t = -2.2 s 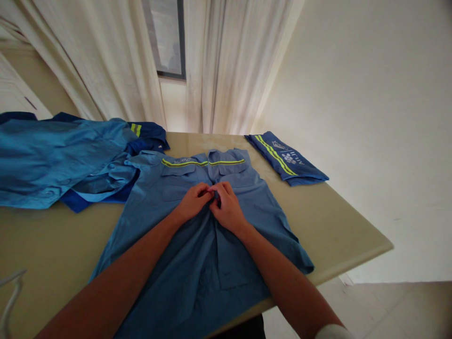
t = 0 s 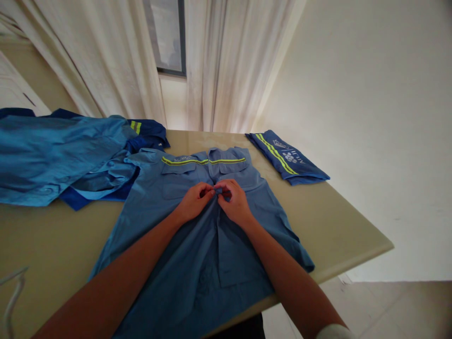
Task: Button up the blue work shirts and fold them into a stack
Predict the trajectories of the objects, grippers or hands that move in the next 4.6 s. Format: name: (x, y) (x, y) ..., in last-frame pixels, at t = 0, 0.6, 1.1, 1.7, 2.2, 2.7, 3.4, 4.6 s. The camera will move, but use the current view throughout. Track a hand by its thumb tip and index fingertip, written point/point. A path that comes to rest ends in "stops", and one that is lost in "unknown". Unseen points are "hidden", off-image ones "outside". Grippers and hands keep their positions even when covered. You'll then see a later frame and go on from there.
right hand: (221, 195)/(214, 188) (222, 195)/(213, 188) (219, 199)/(207, 189) (221, 195)/(213, 187) (221, 195)/(213, 186) (218, 193)/(222, 198) (219, 194)/(225, 198) (217, 198)/(215, 198)

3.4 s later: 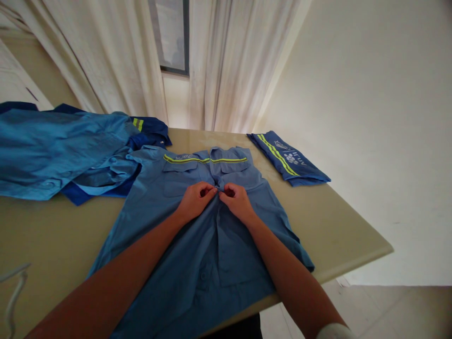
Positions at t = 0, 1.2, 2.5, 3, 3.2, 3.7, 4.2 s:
grey-blue work shirt with yellow chest stripe: (207, 223) (206, 222) (204, 223) (203, 224) (202, 227) (199, 250) (199, 241)
left hand: (217, 190)/(215, 193) (215, 196)/(214, 196) (217, 186)/(212, 197) (214, 194)/(215, 185) (217, 205)/(212, 186) (212, 235)/(209, 219) (205, 196)/(213, 197)
right hand: (220, 193)/(225, 197) (218, 197)/(216, 197) (213, 198)/(215, 203) (237, 181)/(234, 180) (238, 178)/(232, 183) (212, 200)/(210, 201) (211, 203)/(210, 196)

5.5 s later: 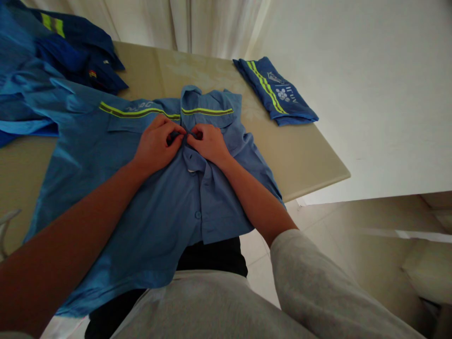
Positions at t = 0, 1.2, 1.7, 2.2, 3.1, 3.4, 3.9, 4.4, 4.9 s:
grey-blue work shirt with yellow chest stripe: (169, 184) (177, 183) (179, 183) (166, 186) (182, 178) (183, 182) (182, 179) stops
left hand: (184, 135)/(185, 133) (179, 136)/(184, 143) (185, 135)/(192, 137) (156, 140)/(147, 118) (150, 68)/(164, 86) (171, 128)/(166, 124) (127, 67)/(121, 49) (143, 87)/(149, 93) (151, 93)/(150, 86)
right hand: (186, 134)/(189, 138) (187, 141)/(187, 141) (197, 124)/(196, 127) (249, 101)/(236, 108) (240, 113)/(246, 111) (224, 127)/(239, 109) (243, 117)/(258, 109) (272, 114)/(282, 105) (206, 100)/(206, 92)

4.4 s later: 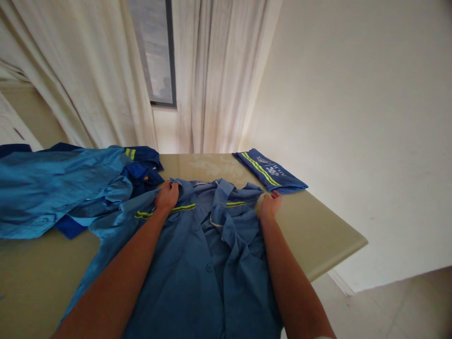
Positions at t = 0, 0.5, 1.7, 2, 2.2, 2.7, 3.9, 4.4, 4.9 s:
grey-blue work shirt with yellow chest stripe: (194, 260) (195, 258) (195, 255) (197, 252) stops
left hand: (175, 183)/(177, 184) (179, 185)/(178, 181) (179, 189)/(184, 184) (192, 173)/(191, 173) (194, 181)/(193, 181) (182, 179)/(180, 175) (193, 195)/(190, 197) (190, 187)/(188, 191) (189, 186)/(187, 185)
right hand: (267, 190)/(273, 183) (216, 185)/(216, 179) (214, 187)/(208, 175) (210, 181)/(206, 179) (208, 185)/(204, 178) (204, 186)/(209, 177) (200, 194)/(199, 190) (197, 196)/(193, 181) (194, 194)/(193, 183)

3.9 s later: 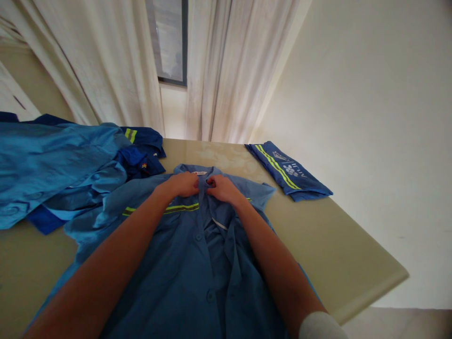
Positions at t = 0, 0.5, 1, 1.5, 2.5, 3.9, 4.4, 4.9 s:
grey-blue work shirt with yellow chest stripe: (199, 256) (198, 256) (198, 256) (196, 267) (189, 278) stops
left hand: (197, 190)/(193, 193) (194, 181)/(191, 184) (193, 179)/(191, 177) (194, 183)/(195, 187) (197, 234)/(200, 235) (200, 230)/(198, 227) (197, 231)/(194, 220) (196, 230)/(194, 219)
right hand: (206, 190)/(204, 185) (202, 193)/(198, 173) (198, 191)/(198, 176) (216, 217)/(214, 203) (203, 229)/(204, 223) (202, 234)/(200, 233) (198, 236)/(200, 232) (197, 238)/(198, 230)

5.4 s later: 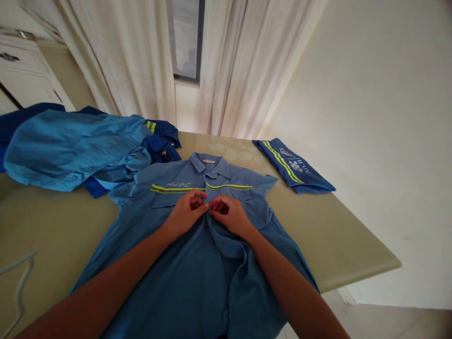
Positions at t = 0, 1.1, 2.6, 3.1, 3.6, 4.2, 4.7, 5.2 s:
grey-blue work shirt with yellow chest stripe: (202, 242) (207, 227) (202, 232) stops
left hand: (211, 205)/(207, 198) (204, 190)/(210, 187) (208, 211)/(210, 211) (206, 211)/(208, 212) (208, 210)/(210, 209) (212, 207)/(207, 200) stops
right hand: (209, 213)/(209, 208) (220, 203)/(222, 202) (214, 211)/(213, 210) (212, 209)/(213, 213) (212, 210)/(210, 209) (214, 209)/(211, 208) (213, 209)/(208, 207) (209, 213)/(210, 207)

